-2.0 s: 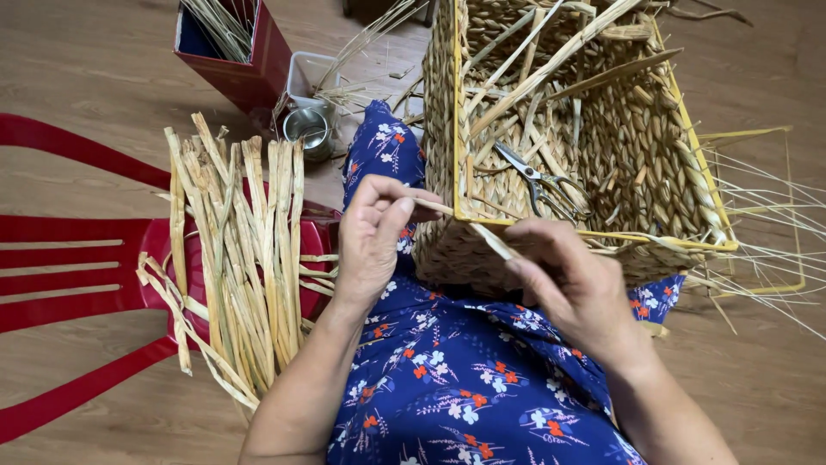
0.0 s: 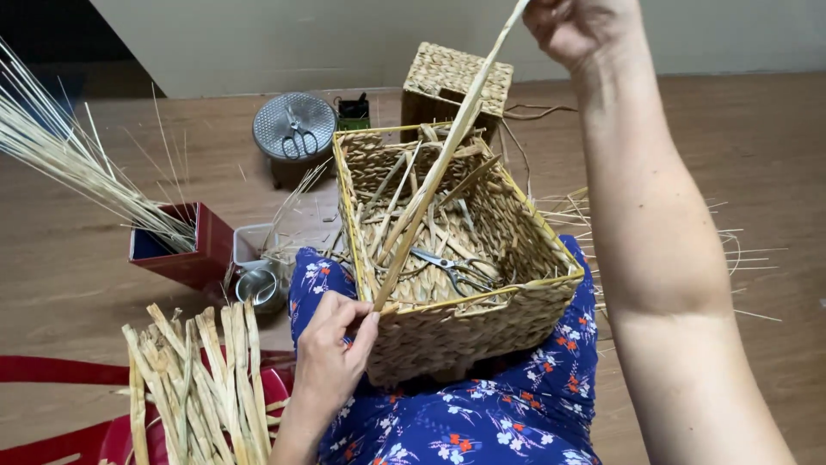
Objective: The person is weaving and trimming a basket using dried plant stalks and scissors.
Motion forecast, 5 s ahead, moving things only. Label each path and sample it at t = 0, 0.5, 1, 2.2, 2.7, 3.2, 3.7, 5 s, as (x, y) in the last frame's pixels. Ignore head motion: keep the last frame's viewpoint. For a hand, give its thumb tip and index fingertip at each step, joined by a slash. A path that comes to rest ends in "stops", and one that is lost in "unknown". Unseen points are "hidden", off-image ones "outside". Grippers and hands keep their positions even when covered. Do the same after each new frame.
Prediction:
long flat dried stalk: (454, 136) (459, 155) (489, 197) (438, 173) (428, 161) (413, 189) (408, 225) (529, 380)
woven basket with yellow wire rim: (449, 245) (448, 249) (435, 227) (442, 231) (444, 231) (444, 233) (442, 232) (436, 230)
left hand: (374, 316)/(370, 306) (370, 316)/(366, 307) (375, 307)/(370, 299) (389, 319)/(378, 296) (385, 322)/(374, 298) (379, 306)/(377, 305) (375, 303)/(370, 303) (378, 308)/(387, 284)

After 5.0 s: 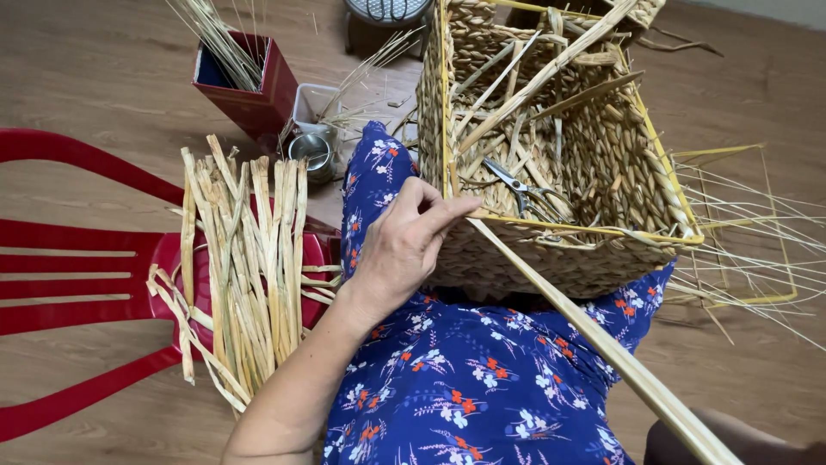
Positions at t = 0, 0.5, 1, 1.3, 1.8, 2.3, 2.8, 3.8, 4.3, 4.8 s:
long flat dried stalk: (604, 344) (654, 137) (574, 98) (559, 67) (597, 92) (555, 87) (500, 122) (553, 351) (634, 336) (558, 93)
left hand: (453, 219)/(472, 196) (471, 229)/(479, 215) (469, 212)/(462, 209) (462, 220)/(459, 205) (473, 240)/(463, 219) (468, 232)/(464, 216) (459, 209)/(453, 214) (461, 214)/(452, 200) (463, 215)/(487, 203) (483, 217)/(472, 203)

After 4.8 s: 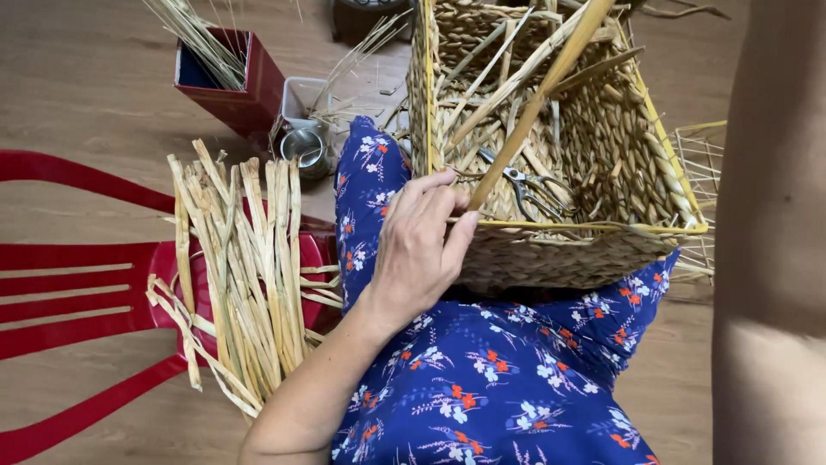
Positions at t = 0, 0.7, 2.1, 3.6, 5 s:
long flat dried stalk: (549, 84) (579, 53) (532, 60) (488, 125) (645, 312)
left hand: (475, 219)/(463, 206) (464, 223)/(456, 204) (461, 234)/(456, 199) (460, 215)/(452, 210) (449, 229)/(473, 216)
right hand: (825, 50)/(809, 78) (568, 27)/(548, 68) (517, 41)/(511, 79) (493, 222)/(501, 190) unknown

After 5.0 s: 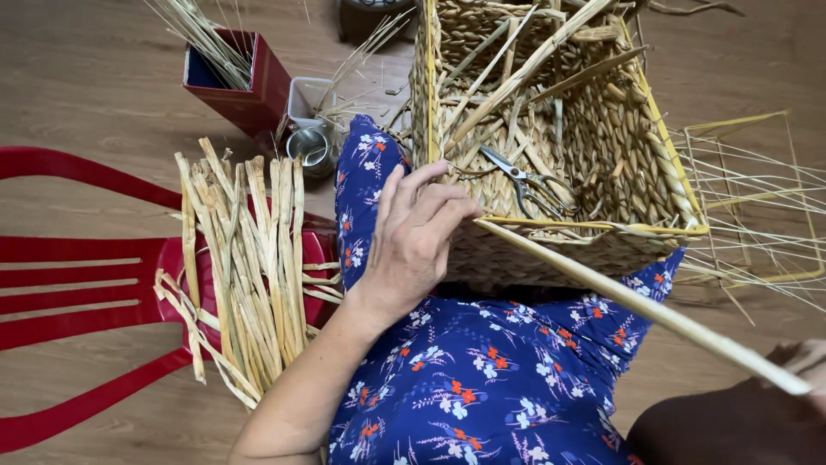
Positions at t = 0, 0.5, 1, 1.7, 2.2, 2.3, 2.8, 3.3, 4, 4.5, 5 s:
long flat dried stalk: (645, 307) (558, 95) (569, 81) (539, 59) (484, 141) (481, 144) (555, 336) (568, 316) (501, 339) (551, 98) (588, 86)
left hand: (450, 224)/(474, 211) (480, 221)/(472, 217) (470, 209)/(468, 197) (475, 233)/(465, 209) (467, 211)/(463, 207) (465, 205)/(461, 205) (464, 202)/(457, 205) (464, 199)/(453, 199) (457, 224)/(484, 211) (485, 221)/(477, 221) (476, 215)/(470, 208)

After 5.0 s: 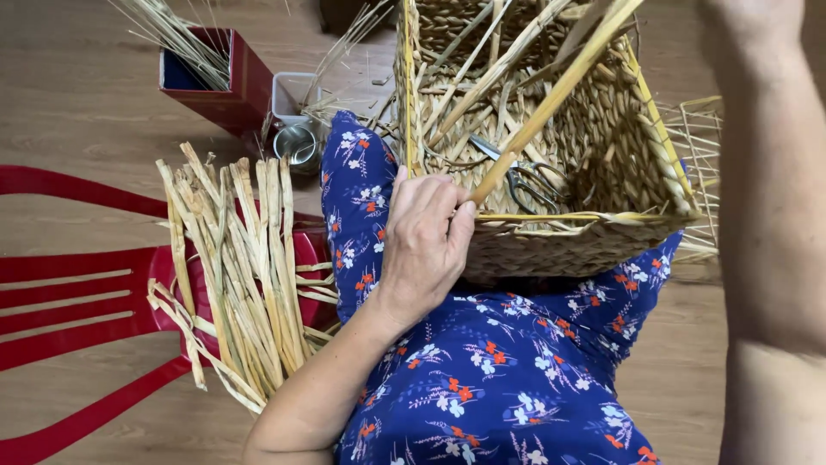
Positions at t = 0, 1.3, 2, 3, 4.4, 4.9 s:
long flat dried stalk: (581, 65) (521, 53) (495, 63) (554, 338) (646, 306) (568, 82)
woven basket with yellow wire rim: (536, 133) (545, 128) (553, 129) (542, 132) stops
left hand: (470, 208)/(463, 201) (469, 227)/(461, 196) (463, 228)/(460, 193) (467, 206)/(452, 208) (454, 218)/(480, 208) (476, 209)/(470, 205)
right hand: outside (509, 53)/(497, 90) (489, 84)/(477, 115) (602, 387)/(598, 371) outside/(769, 359) unknown

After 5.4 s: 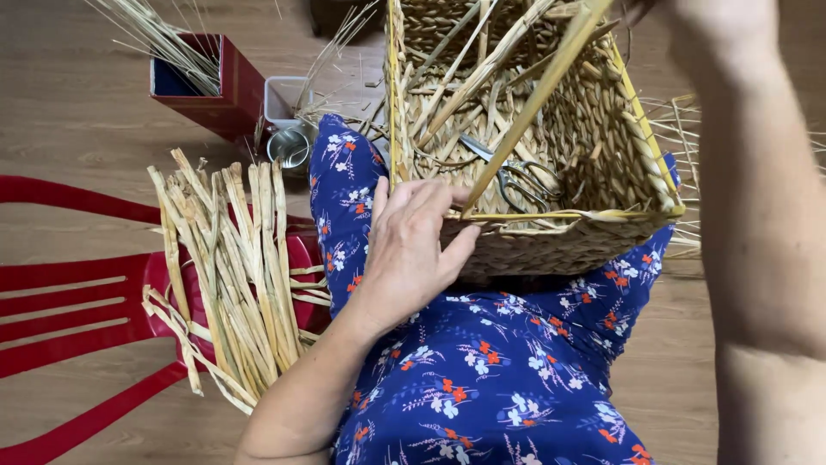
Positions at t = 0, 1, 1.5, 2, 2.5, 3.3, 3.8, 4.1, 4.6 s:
long flat dried stalk: (565, 54) (478, 80) (447, 140) (545, 341) (600, 320) (540, 56) (582, 51) (556, 59) (540, 68)
left hand: (473, 224)/(461, 191) (465, 227)/(452, 209) (457, 204)/(449, 212) (454, 201)/(444, 208) (453, 217)/(454, 200) (479, 220)/(472, 215) (478, 215)/(467, 206) (475, 229)/(466, 209) (473, 229)/(463, 202)

